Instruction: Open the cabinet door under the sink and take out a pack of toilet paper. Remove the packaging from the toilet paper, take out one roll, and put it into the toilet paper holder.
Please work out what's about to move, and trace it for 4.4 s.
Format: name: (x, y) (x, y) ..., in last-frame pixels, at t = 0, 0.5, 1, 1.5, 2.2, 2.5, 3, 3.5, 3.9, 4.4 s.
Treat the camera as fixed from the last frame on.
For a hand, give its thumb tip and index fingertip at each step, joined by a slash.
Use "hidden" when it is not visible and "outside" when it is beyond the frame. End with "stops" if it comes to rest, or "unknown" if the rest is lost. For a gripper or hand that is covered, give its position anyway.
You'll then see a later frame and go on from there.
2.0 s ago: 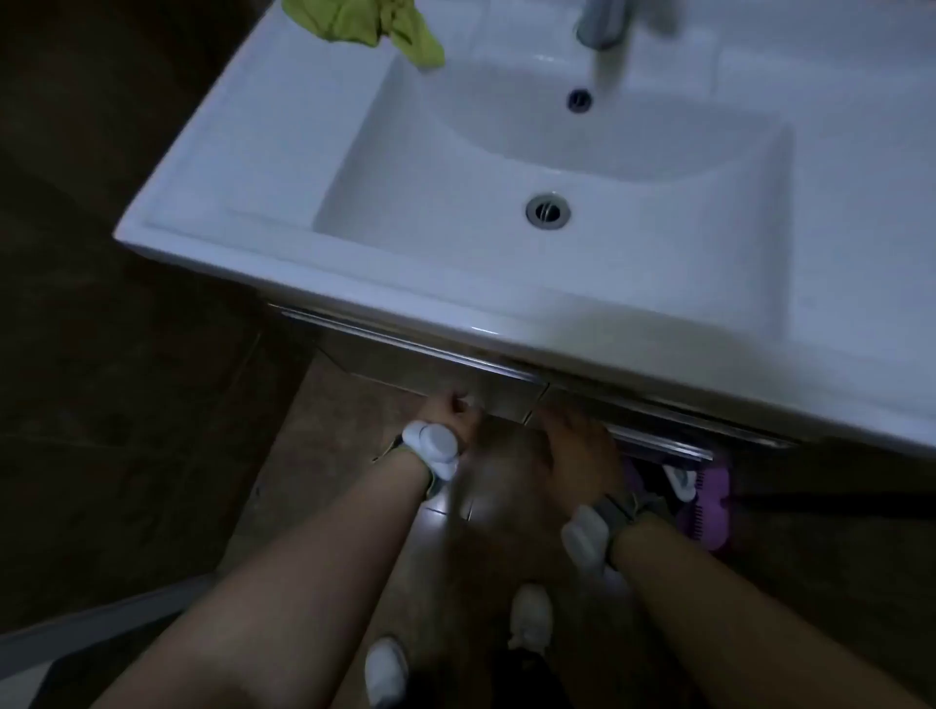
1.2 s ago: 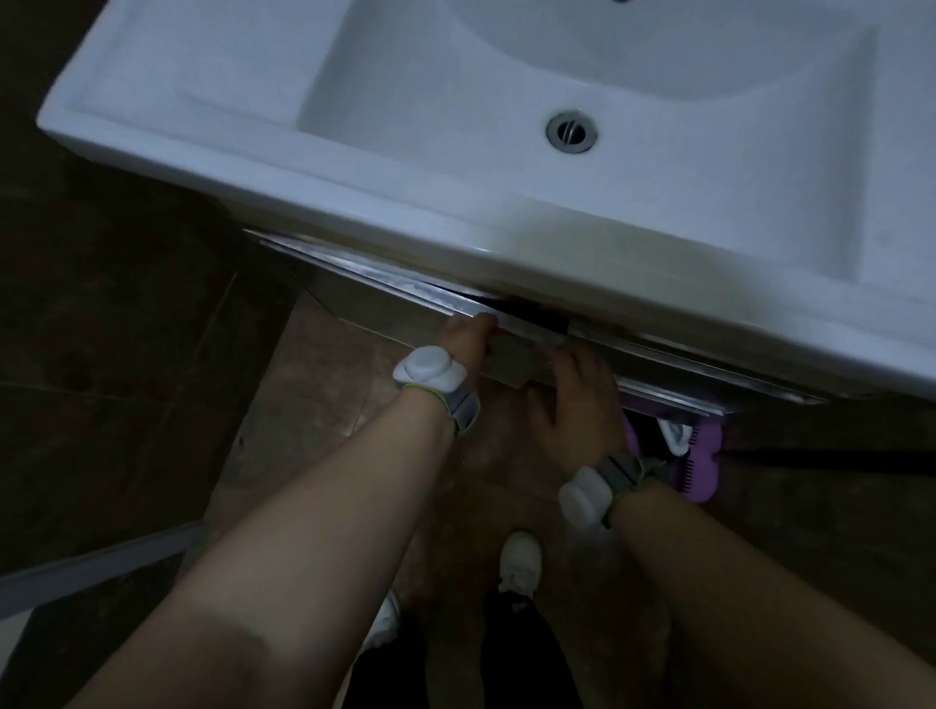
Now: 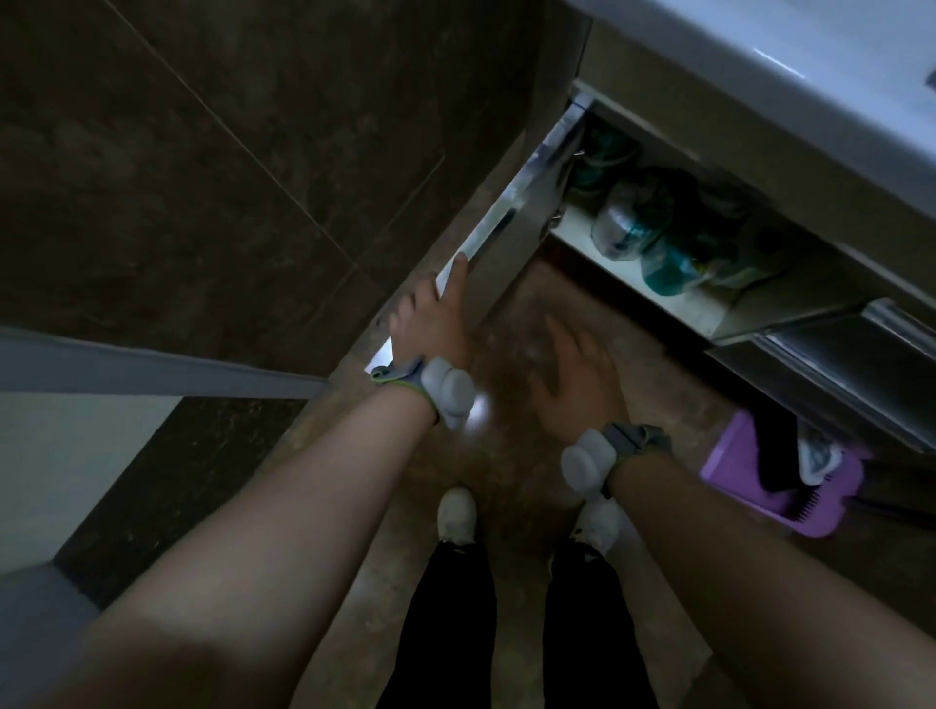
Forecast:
cabinet door with silver edge: (497, 241) (465, 275) (465, 275) (465, 275) (465, 275) (465, 275) (465, 275) hidden hidden hidden
teal plastic toilet paper packaging: (679, 260) (679, 260) (670, 266) (681, 291) hidden hidden hidden hidden hidden hidden
left hand: (447, 313)/(453, 250) (574, 314)/(578, 267) (582, 317)/(574, 269) (590, 325)/(582, 272) outside unknown
right hand: (527, 372)/(550, 313) (655, 317)/(692, 273) (672, 280)/(701, 262) (673, 316)/(699, 291) outside unknown

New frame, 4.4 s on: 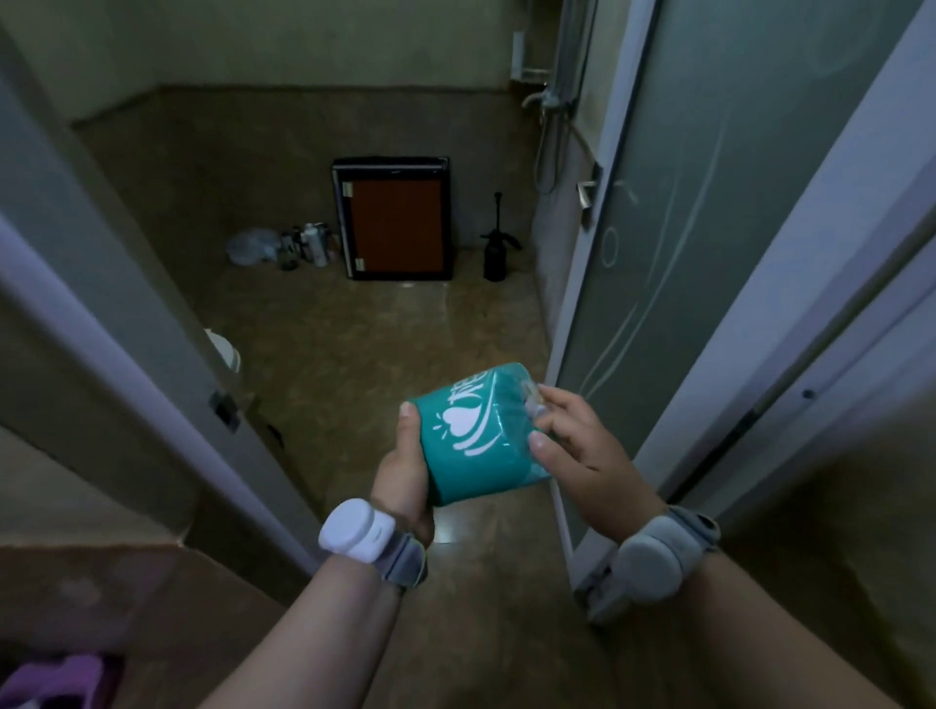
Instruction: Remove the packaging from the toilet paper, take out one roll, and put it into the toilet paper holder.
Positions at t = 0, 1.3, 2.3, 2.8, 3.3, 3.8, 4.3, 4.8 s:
teal plastic toilet paper packaging: (477, 433) (391, 219) (279, 158) (235, 155) (238, 154) (222, 148) (160, 167) (101, 206)
left hand: (413, 402)/(453, 421) (330, 203)/(351, 228) (234, 160)/(248, 179) (196, 139)/(199, 167) (253, 153)/(222, 152) (249, 162)/(190, 118) (192, 182)/(115, 150) (137, 212)/(56, 179)
right hand: (526, 438)/(519, 449) (461, 213)/(457, 206) (321, 158)/(325, 157) (276, 154)/(278, 155) (253, 133)/(233, 114) (248, 154)/(226, 144) (185, 168)/(162, 162) (100, 195)/(86, 190)

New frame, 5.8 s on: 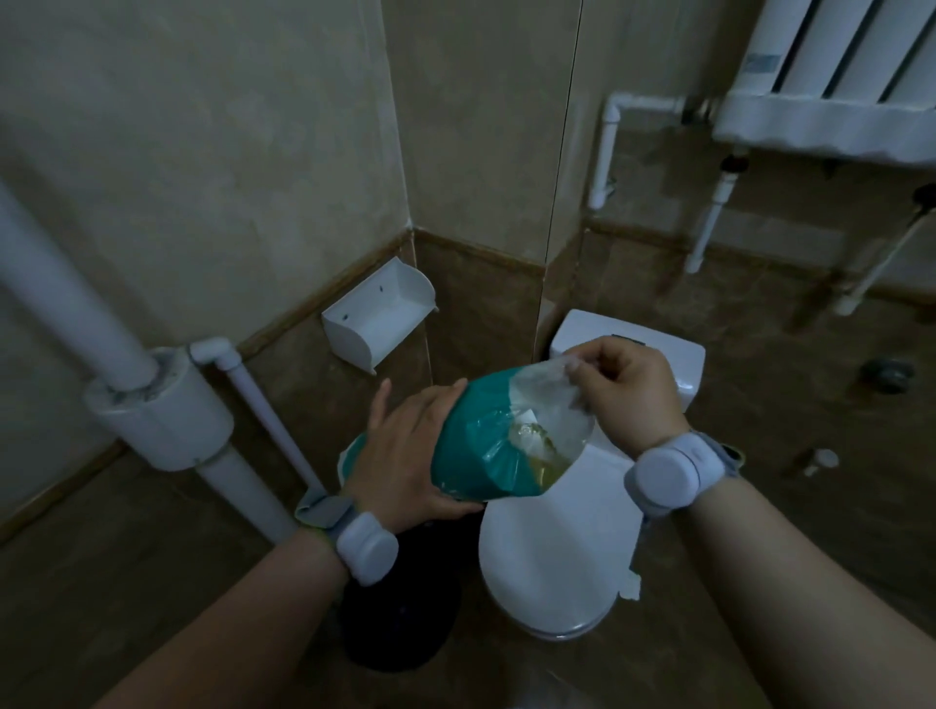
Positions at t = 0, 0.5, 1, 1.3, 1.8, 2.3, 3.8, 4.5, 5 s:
teal plastic toilet paper packaging: (494, 436) (448, 400) (430, 398) (427, 402) (449, 432) (410, 427) (445, 446) (460, 423) (451, 413)
left hand: (485, 504)/(459, 377) (445, 481)/(399, 350) (431, 476)/(380, 349) (434, 476)/(378, 359) (439, 508)/(405, 380) (439, 438)/(372, 360) (413, 393)/(413, 388) (418, 386)/(375, 330) (420, 388)/(406, 353)
right hand: (572, 359)/(561, 361) (536, 353)/(538, 331) (481, 430)/(509, 419) (491, 427)/(502, 425) (506, 353)/(510, 356) (472, 401)/(476, 389) (464, 398)/(469, 355) (453, 402)/(494, 344) (476, 375)/(483, 341)

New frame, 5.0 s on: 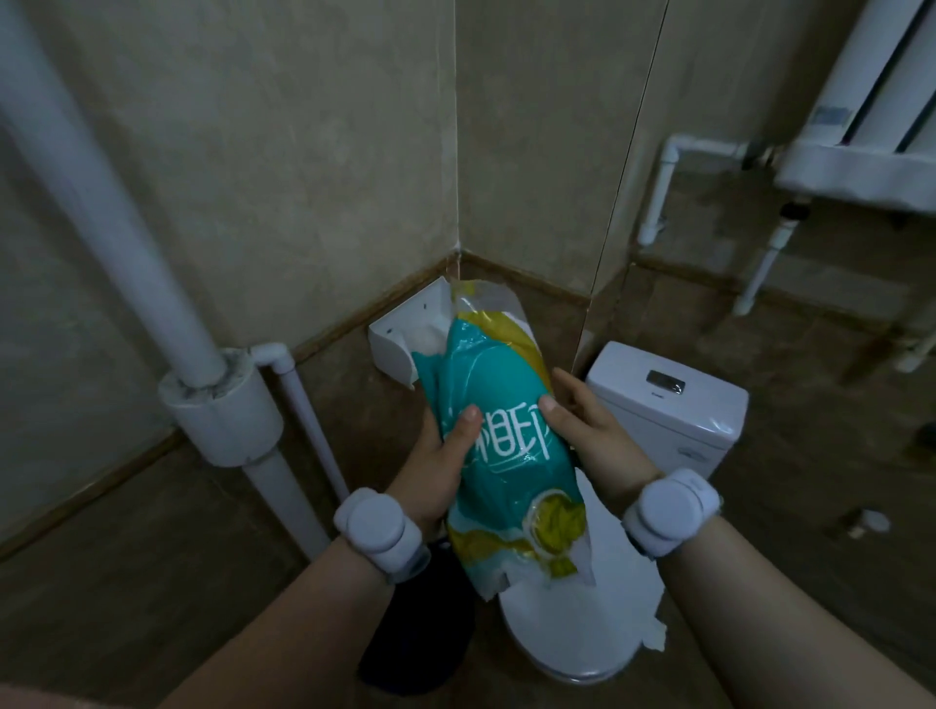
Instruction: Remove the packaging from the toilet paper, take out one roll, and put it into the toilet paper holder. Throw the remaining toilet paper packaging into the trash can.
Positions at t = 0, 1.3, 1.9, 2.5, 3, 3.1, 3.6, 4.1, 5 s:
teal plastic toilet paper packaging: (505, 439) (477, 425) (432, 442) (355, 418) (379, 350) (384, 347) (368, 367) (368, 383) (399, 386)
white toilet paper roll: hidden (537, 416) (501, 440) (449, 373) (458, 343) (458, 339) (449, 330) (425, 332) (430, 335)
left hand: (480, 412)/(463, 375) (470, 428)/(462, 362) (439, 413)/(451, 389) (378, 391)/(348, 407) (433, 360)/(421, 375) (442, 361)/(421, 371) (410, 371)/(395, 378) (404, 384)/(393, 392) (394, 389)/(369, 340)
right hand: (535, 403)/(539, 369) (573, 378)/(554, 359) (520, 423)/(511, 408) (459, 363)/(476, 366) (473, 333)/(481, 335) (472, 330)/(479, 333) (454, 312)/(462, 318) (428, 305)/(438, 320) (411, 366)/(406, 357)

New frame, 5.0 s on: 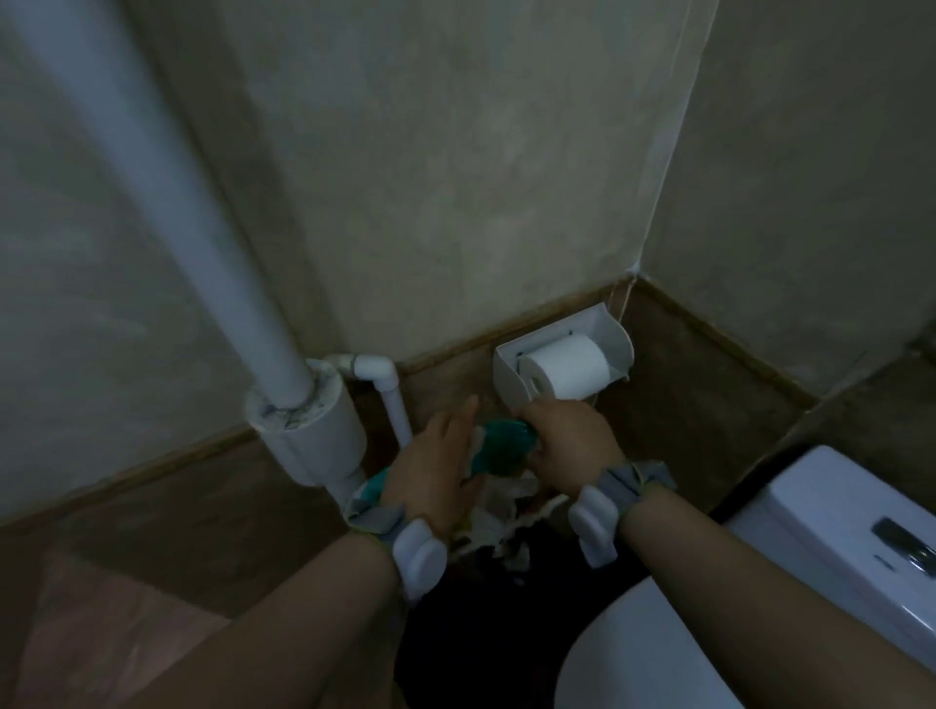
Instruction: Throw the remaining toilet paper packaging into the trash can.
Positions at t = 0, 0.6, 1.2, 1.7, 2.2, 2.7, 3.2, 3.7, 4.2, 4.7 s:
teal plastic toilet paper packaging: (494, 460) (318, 592) outside (328, 674) (383, 672) (428, 653) (414, 658) (414, 658) hidden hidden
left hand: (486, 463)/(476, 391) (308, 570)/(299, 521) outside/(276, 558) (321, 657)/(338, 650) (363, 649)/(370, 643) (413, 664)/(397, 625) (421, 667)/(405, 636) (394, 649)/(384, 621) (241, 665)/(215, 600) outside
right hand: (518, 437)/(516, 422) (320, 670)/(300, 601) outside/(334, 647) outside/(353, 637) (402, 704)/(380, 665) (445, 657)/(442, 636) (446, 674)/(451, 632) (427, 666)/(433, 614) (321, 649)/(326, 582) outside

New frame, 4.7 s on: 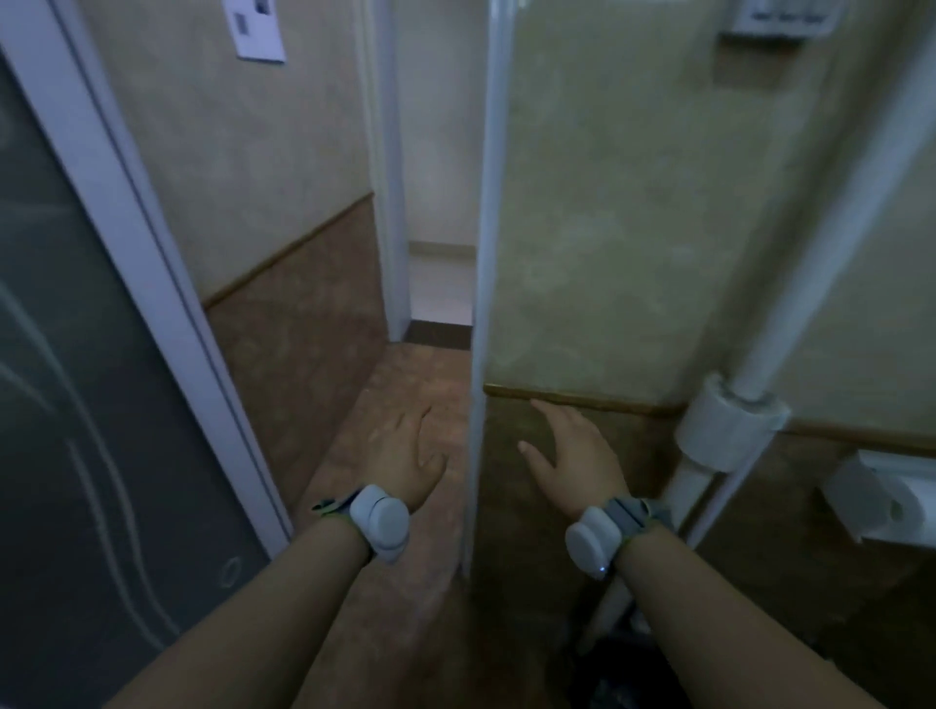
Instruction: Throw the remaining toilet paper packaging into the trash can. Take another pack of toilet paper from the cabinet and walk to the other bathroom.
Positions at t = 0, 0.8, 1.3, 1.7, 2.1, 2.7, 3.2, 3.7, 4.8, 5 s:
left hand: (439, 424)/(428, 405) (288, 338)/(276, 309) (333, 277)/(322, 256) (367, 236)/(362, 218) (417, 223)/(417, 210) (489, 202)/(492, 190) (536, 205)/(545, 195) (595, 230)/(604, 223) (640, 310)/(643, 313) (643, 324)/(644, 327)
right hand: (519, 439)/(533, 396) (333, 327)/(345, 301) (364, 267)/(375, 248) (392, 230)/(404, 216) (435, 213)/(447, 203) (507, 199)/(520, 190) (548, 209)/(564, 203) (613, 237)/(630, 234) (650, 314)/(663, 320) (655, 332)/(670, 335)

